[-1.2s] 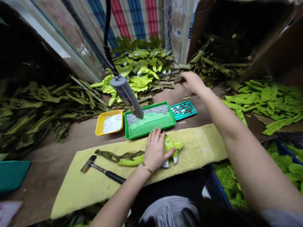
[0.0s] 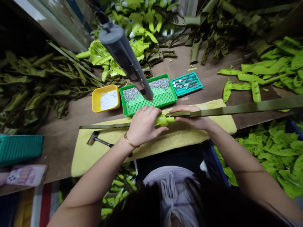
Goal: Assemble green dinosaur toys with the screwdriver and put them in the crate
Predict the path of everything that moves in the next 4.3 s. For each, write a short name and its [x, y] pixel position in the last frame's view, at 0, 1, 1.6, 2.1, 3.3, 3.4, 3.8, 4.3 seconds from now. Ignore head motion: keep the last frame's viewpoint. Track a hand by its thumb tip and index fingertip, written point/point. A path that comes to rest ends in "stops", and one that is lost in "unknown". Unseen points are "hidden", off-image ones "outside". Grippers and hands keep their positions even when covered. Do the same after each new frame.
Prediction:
green dinosaur toy body: [159, 120] [153, 124] [158, 115] [161, 112] [153, 114] [155, 115] [158, 112] [165, 128]
long olive openwork plastic limb: [241, 108] [217, 105] [218, 70] [209, 58] [251, 70] [247, 70] [210, 60] [217, 75]
short olive plastic sleeve: hidden hidden [186, 51] [182, 106] hidden hidden hidden hidden
curved lime-green half shell: hidden hidden hidden hidden hidden hidden [232, 90] [209, 104]
left hand: [167, 128]/[160, 116] [159, 129]/[160, 120] [158, 122]/[161, 112] [170, 115]/[169, 102] [189, 123]/[185, 111] [190, 118]/[186, 111] [189, 104]/[184, 98] [195, 113]/[192, 108]
right hand: [175, 121]/[170, 114] [135, 78]/[139, 74] [186, 44]/[184, 51] [179, 113]/[181, 105] unknown

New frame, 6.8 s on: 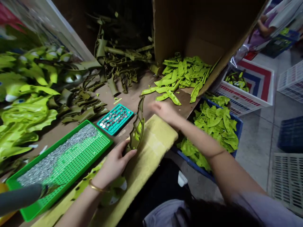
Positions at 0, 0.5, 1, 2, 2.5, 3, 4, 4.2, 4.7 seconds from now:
green dinosaur toy body: [111, 185] [103, 178] [103, 187] [88, 207] [84, 209] [80, 211] [68, 219] [77, 226] [95, 210]
long olive openwork plastic limb: [139, 123] [139, 127] [140, 128] [136, 142] [135, 144] [129, 133] [130, 133] [132, 136] [128, 127]
short olive plastic sleeve: hidden hidden hidden hidden hidden hidden [116, 170] [105, 191] [114, 183]
curved lime-green half shell: hidden hidden hidden [136, 147] [134, 161] [130, 149] hidden hidden [129, 143]
left hand: [135, 149]/[133, 141] [133, 148]/[133, 142] [137, 149]/[136, 141] [134, 161]/[132, 162] unknown
right hand: [149, 105]/[152, 106] [179, 64]/[182, 65] unknown

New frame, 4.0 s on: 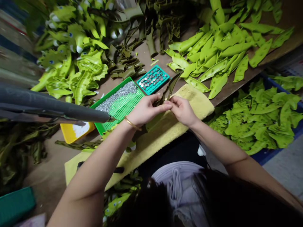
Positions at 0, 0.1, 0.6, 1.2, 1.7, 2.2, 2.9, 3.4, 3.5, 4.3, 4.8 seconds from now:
green dinosaur toy body: [124, 136] [129, 142] [137, 140] [132, 143] [120, 143] [108, 145] [109, 145] [107, 145] [107, 145] [110, 144] [110, 142]
long olive openwork plastic limb: [169, 88] [171, 91] [167, 84] [167, 95] [164, 107] [143, 115] [142, 117] [144, 113] [144, 114] [142, 113] [141, 113]
short olive plastic sleeve: [154, 118] [145, 130] [149, 128] [145, 129] [140, 130] [136, 132] [136, 132] [135, 131] stops
curved lime-green half shell: hidden hidden [164, 101] [161, 109] [153, 115] [146, 121] [144, 122] [146, 120] [146, 120] [144, 117] [143, 118]
grey electric screwdriver: [50, 107] [50, 107] [50, 107] [50, 107] [14, 114] [78, 71] [114, 61] [144, 93] [147, 96] [119, 62] [122, 65]
left hand: [172, 108]/[161, 108] [172, 110]/[160, 111] [159, 113]/[154, 118] [158, 117]/[154, 121] [149, 135]/[149, 126] [138, 136]/[136, 127] [138, 134]/[136, 127] [139, 134]/[136, 126] [139, 134]/[136, 126] [136, 132]/[135, 126] [135, 133]/[132, 129]
right hand: [163, 102]/[170, 109] [166, 99]/[174, 107] [152, 119]/[157, 124] [158, 117]/[160, 128] [32, 111]/[38, 107] [72, 83]/[80, 78] [100, 75]/[109, 71] [135, 104]/[134, 94] [135, 103]/[134, 95] [108, 72]/[117, 67] [112, 73]/[118, 70]

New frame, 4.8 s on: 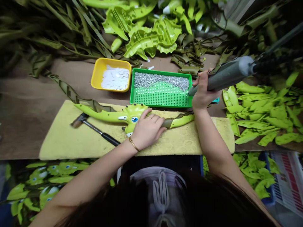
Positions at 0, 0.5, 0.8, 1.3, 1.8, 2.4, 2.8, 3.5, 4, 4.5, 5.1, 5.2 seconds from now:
long olive openwork plastic limb: [184, 115] [180, 118] [181, 117] [183, 115] [182, 116] [179, 117] [188, 124] [183, 114] [184, 115] [182, 115] stops
short olive plastic sleeve: [167, 123] [168, 124] [167, 123] [167, 123] [167, 122] [168, 123] [170, 130] [168, 122] [169, 122] [168, 123] [162, 123] [163, 123]
curved lime-green half shell: [183, 120] [178, 123] [174, 124] [182, 121] [182, 121] [175, 123] [185, 130] [183, 120] [184, 120] [178, 123] [179, 121] [180, 121]
grey electric screwdriver: [223, 76] [239, 130] [222, 133] [227, 70] [246, 75] [220, 134] [251, 95] [221, 66] [242, 83] [218, 105] [212, 62] [211, 62]
left hand: [165, 127]/[163, 121] [166, 127]/[165, 122] [165, 127]/[164, 122] [165, 126]/[166, 121] [166, 127]/[165, 121] [166, 126]/[165, 121] [167, 133]/[168, 127] [166, 126]/[166, 119] [167, 126]/[166, 119] [167, 126]/[166, 120] [133, 127]/[129, 118] [131, 129]/[124, 124]
right hand: [206, 73]/[207, 73] [201, 128]/[209, 114] [189, 131]/[197, 117] [207, 68]/[210, 67] [221, 74]/[224, 72] [185, 131]/[192, 121] [228, 94]/[232, 89] [200, 68]/[200, 66] [219, 84]/[219, 77] [186, 112]/[190, 103] [191, 65]/[192, 66] [190, 65]/[191, 63]

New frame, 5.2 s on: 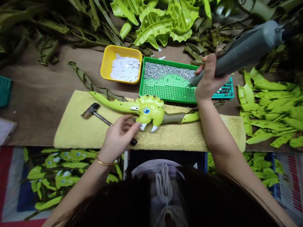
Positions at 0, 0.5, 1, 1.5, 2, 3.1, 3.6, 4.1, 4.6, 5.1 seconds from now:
green dinosaur toy body: [150, 112] [155, 111] [155, 112] [155, 112] [156, 111] [155, 111] [156, 112] stops
long olive openwork plastic limb: [193, 112] [198, 110] [203, 109] [208, 107] hidden [207, 105] [209, 108] [209, 106] [209, 105] [209, 103]
curved lime-green half shell: [192, 117] hidden hidden hidden [189, 118] hidden [206, 115] [206, 113] [206, 112] [206, 110]
grey electric screwdriver: [238, 52] [234, 115] [221, 126] [199, 37] [211, 64] [199, 35] [187, 42] [167, 149] [180, 128] [189, 35]
left hand: [141, 123]/[134, 117] [152, 121]/[142, 120] [152, 121]/[143, 122] [151, 121]/[143, 122] [150, 121]/[144, 121] [150, 121]/[145, 121] [152, 121]/[144, 121] [157, 130]/[145, 120] [157, 130]/[146, 121] [157, 129]/[149, 122]
right hand: [213, 55]/[212, 53] [199, 125]/[204, 102] [179, 130]/[184, 104] [169, 51]/[168, 39] [201, 55]/[202, 36] [174, 46]/[178, 39] [164, 47]/[171, 47] [143, 152]/[146, 123] [147, 135]/[149, 103] [161, 49]/[167, 36]

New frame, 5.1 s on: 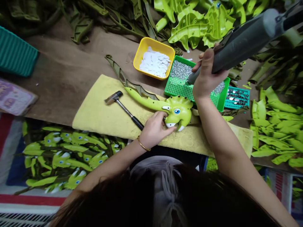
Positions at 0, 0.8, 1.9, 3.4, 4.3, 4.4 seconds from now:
green dinosaur toy body: [179, 112] [178, 116] [182, 118] [181, 118] [186, 116] [183, 116]
long olive openwork plastic limb: [230, 112] [234, 120] [232, 120] [223, 117] hidden hidden
short olive plastic sleeve: [196, 120] [197, 126] hidden hidden hidden hidden
curved lime-green half shell: [226, 118] [229, 126] [223, 127] [219, 125] [225, 120] [223, 122]
grey electric screwdriver: [234, 47] [269, 54] [256, 82] hidden [225, 40] [205, 43]
left hand: [176, 127]/[169, 119] [176, 132]/[169, 122] [150, 99]/[136, 88] [159, 98]/[148, 96] [152, 93]/[146, 95] [155, 95]/[149, 97]
right hand: [206, 54]/[207, 42] [238, 56]/[239, 44] [203, 84]/[205, 63] unknown

